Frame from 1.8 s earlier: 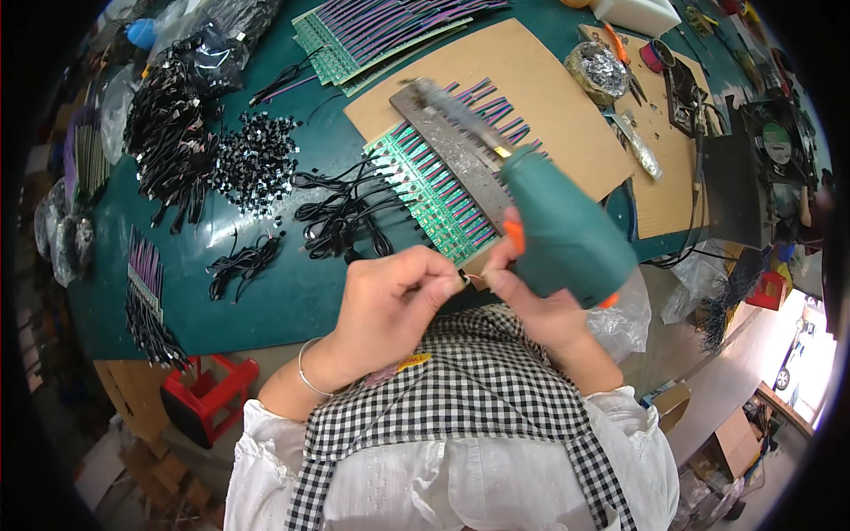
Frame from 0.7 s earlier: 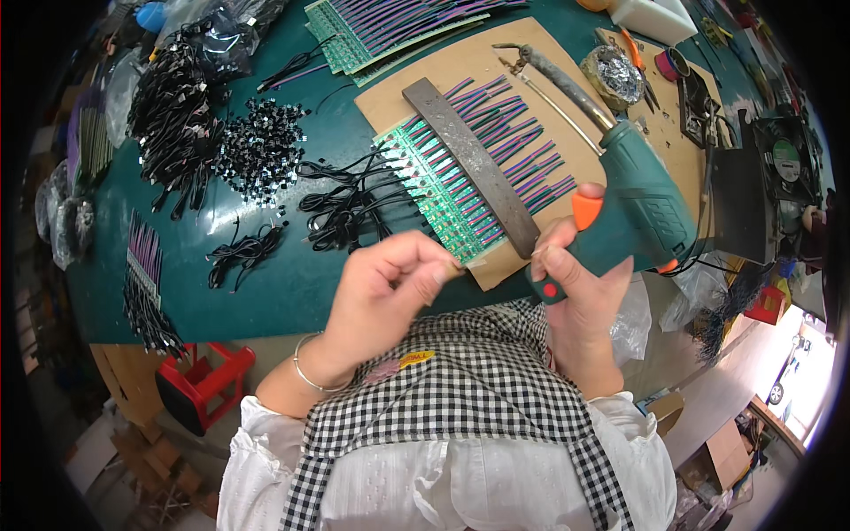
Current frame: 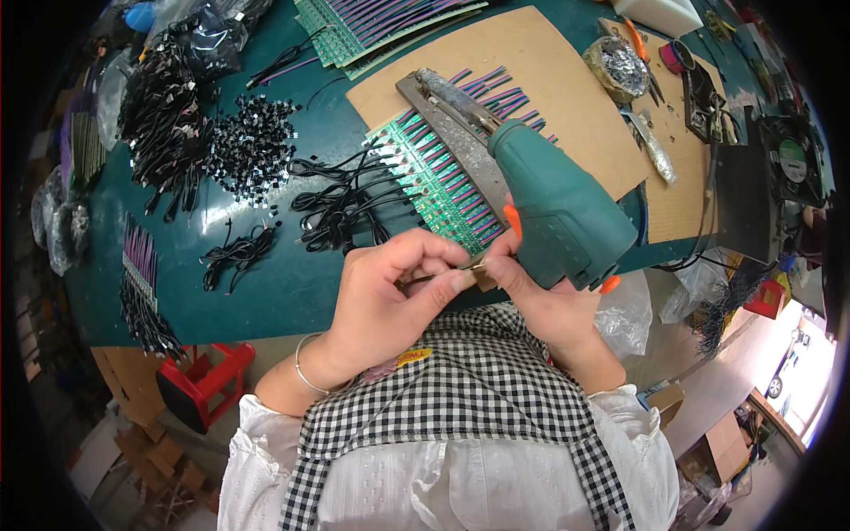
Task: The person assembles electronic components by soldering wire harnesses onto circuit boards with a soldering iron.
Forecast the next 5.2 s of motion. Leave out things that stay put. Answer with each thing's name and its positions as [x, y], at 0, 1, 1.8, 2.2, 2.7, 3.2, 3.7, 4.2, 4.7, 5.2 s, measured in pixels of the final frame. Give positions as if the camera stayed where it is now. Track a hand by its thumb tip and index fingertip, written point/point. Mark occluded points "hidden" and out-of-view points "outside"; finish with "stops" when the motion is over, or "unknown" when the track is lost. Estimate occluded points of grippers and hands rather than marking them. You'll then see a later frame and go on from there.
green soldering gun with orange trigger: [545, 186] [604, 271] [608, 257] [611, 259] [618, 258] [602, 275] [590, 275] [610, 269] [605, 267] [622, 254]
coiled black USB cable: [418, 280] [398, 214] [400, 214] [399, 216] [403, 224] [400, 209] [404, 201] stops
left hand: [460, 273]/[458, 268] [416, 197]/[409, 204] [418, 202]/[410, 207] [417, 202]/[409, 206] [422, 210]/[413, 211] [420, 205]/[407, 211] stops
right hand: [492, 263]/[509, 207] [566, 338]/[584, 273] [562, 325]/[577, 266] [570, 326]/[584, 261] [579, 329]/[587, 262] [569, 337]/[580, 279] [562, 325]/[566, 303] [570, 332]/[582, 278] [562, 336]/[577, 277] [584, 324]/[589, 255]

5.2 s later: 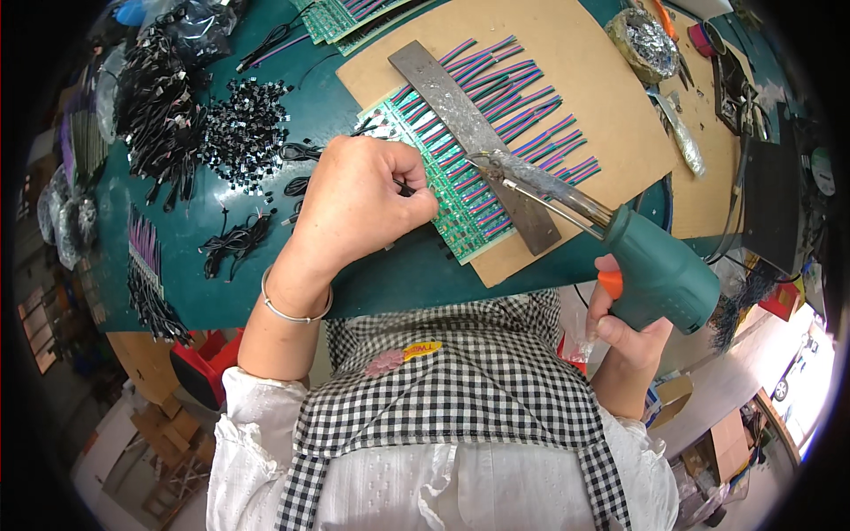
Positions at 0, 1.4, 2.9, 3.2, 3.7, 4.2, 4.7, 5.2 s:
green soldering gun with orange trigger: [645, 255] [664, 237] [586, 191] [575, 197] [583, 194] [641, 277] [618, 273] [643, 265]
coiled black USB cable: [404, 187] [341, 242] hidden hidden hidden hidden hidden hidden
coiled black USB cable: hidden [142, 278] [429, 276] [429, 277] [422, 275] [411, 213] stops
left hand: [419, 192]/[408, 193] [118, 281]/[117, 270] [466, 289]/[468, 283] [465, 286]/[470, 285] [461, 277]/[462, 278] [431, 202]/[423, 205] stops
right hand: [598, 330]/[609, 251] [611, 309]/[623, 226] [516, 275]/[536, 203] [508, 280]/[531, 201] [512, 277]/[530, 204] [598, 345]/[619, 268] [574, 340]/[591, 288] [591, 334]/[608, 269]

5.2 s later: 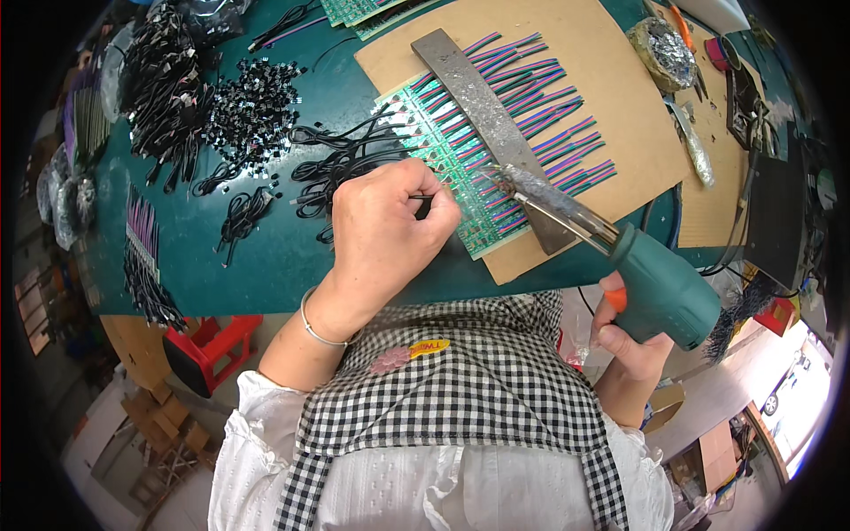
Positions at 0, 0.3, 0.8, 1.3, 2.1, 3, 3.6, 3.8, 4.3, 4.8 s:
green soldering gun with orange trigger: [651, 272] [646, 281] [632, 285] [625, 284] [655, 274] [675, 262] [654, 235] [596, 212] [602, 218] [615, 224]
coiled black USB cable: [421, 204] [422, 207] [426, 214] [428, 215] hidden [363, 247] stops
coiled black USB cable: hidden hidden hidden hidden hidden [251, 207] [266, 235] [367, 243] [459, 269] [443, 270]
right hand: [596, 338]/[616, 274] [597, 348]/[618, 278] [586, 350]/[607, 287] [580, 344]/[600, 288] [605, 339]/[619, 267] [619, 326]/[637, 251] [569, 313]/[601, 222] [491, 303]/[539, 198] [495, 290]/[537, 206] [507, 286]/[557, 207]

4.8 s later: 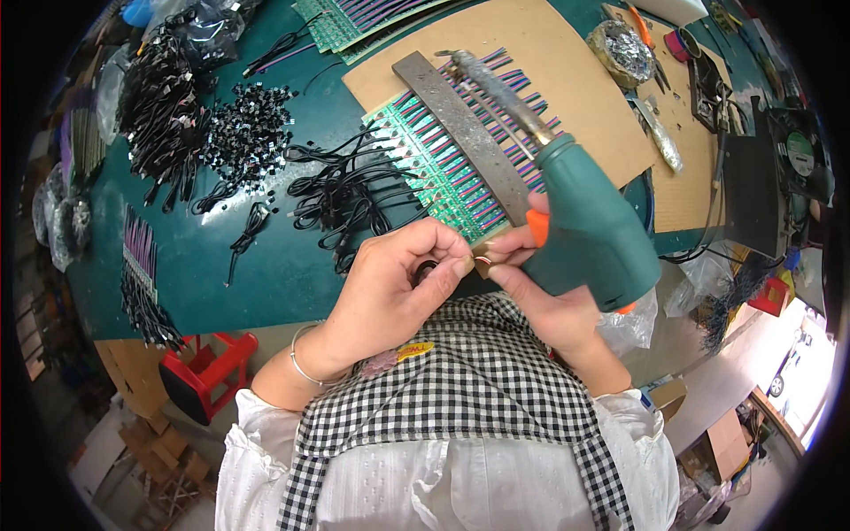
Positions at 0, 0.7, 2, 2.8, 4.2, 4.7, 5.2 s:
green soldering gun with orange trigger: [584, 206] [622, 190] [637, 189] [654, 180] [660, 187] [671, 188] [658, 170]
coiled black USB cable: [432, 269] [439, 277] [430, 306] stops
green circuit board panel with colored wires: hidden hidden [124, 123] [106, 156] [141, 147] [196, 117] [196, 120]
left hand: [462, 265]/[462, 260] [467, 271]/[466, 267] [131, 143]/[141, 155] [130, 228]/[119, 210] [133, 252]/[117, 207] [139, 153]/[151, 138] [165, 190]/[169, 183]
right hand: [491, 274]/[530, 196] [528, 253]/[567, 186] [552, 259]/[594, 190] [572, 250]/[607, 180] [584, 255]/[613, 182] [592, 254]/[621, 183] [581, 240]/[612, 171]

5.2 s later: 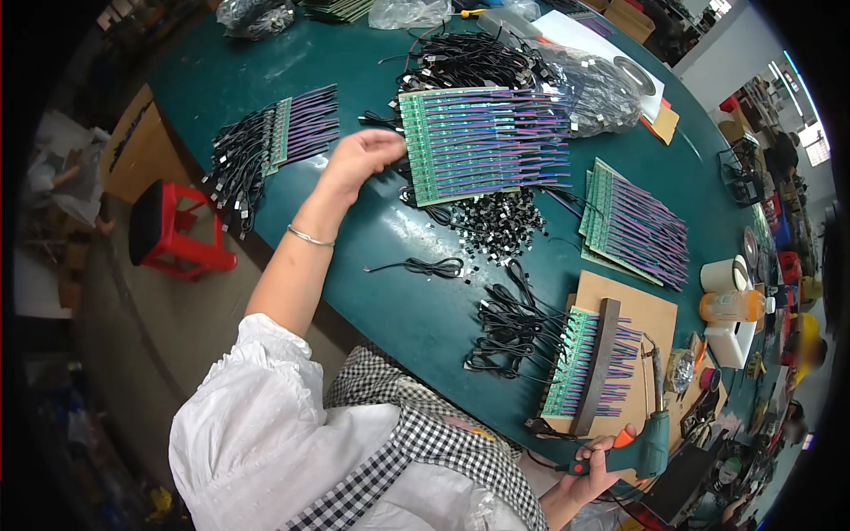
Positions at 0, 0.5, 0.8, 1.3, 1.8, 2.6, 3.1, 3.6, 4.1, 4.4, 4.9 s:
green soldering gun with orange trigger: [655, 437] [657, 434] [666, 441] [667, 476] [658, 443] [654, 440] stops
green circuit board panel with colored wires: [475, 143] [479, 135] [530, 192] [577, 370] stops
left hand: [399, 140]/[400, 136] [418, 146]/[423, 147] [460, 203]/[469, 198] [526, 366]/[531, 361] [521, 370]/[522, 370] [514, 351]/[511, 362] [505, 349]/[508, 358] [504, 361]/[507, 366] [505, 353]/[518, 339] [503, 356]/[515, 329] [497, 345]/[522, 336]
right hand: [601, 446]/[630, 424] [603, 442]/[632, 420] [620, 450]/[644, 429] [611, 485]/[649, 455] [594, 464]/[634, 427] [596, 463]/[631, 424] stops

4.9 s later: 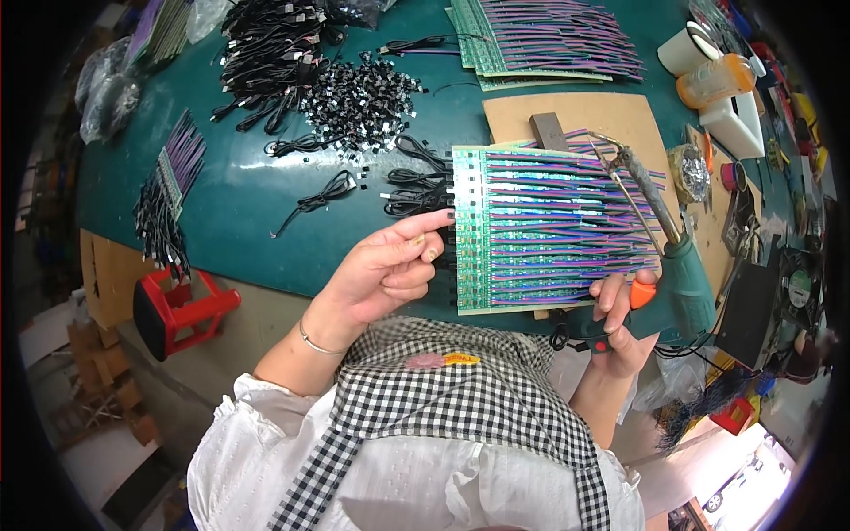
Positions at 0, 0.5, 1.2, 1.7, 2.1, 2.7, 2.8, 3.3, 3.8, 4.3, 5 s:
green circuit board panel with colored wires: [542, 230] [544, 230] [547, 230] [546, 229] [539, 219] [522, 159] stops
left hand: [421, 240]/[453, 214] [395, 214]/[453, 212] [365, 207]/[447, 210] [458, 289]/[473, 261] [478, 294]/[497, 279] [470, 233]/[480, 221] [466, 237]/[474, 220] [411, 245]/[428, 219] [398, 250]/[429, 219] [408, 247]/[428, 221] [387, 218]/[422, 187]
right hand: [618, 333]/[644, 263] [619, 332]/[643, 263] [616, 331]/[641, 263] [615, 331]/[640, 263] [618, 341]/[649, 269] [603, 343]/[640, 267] stops

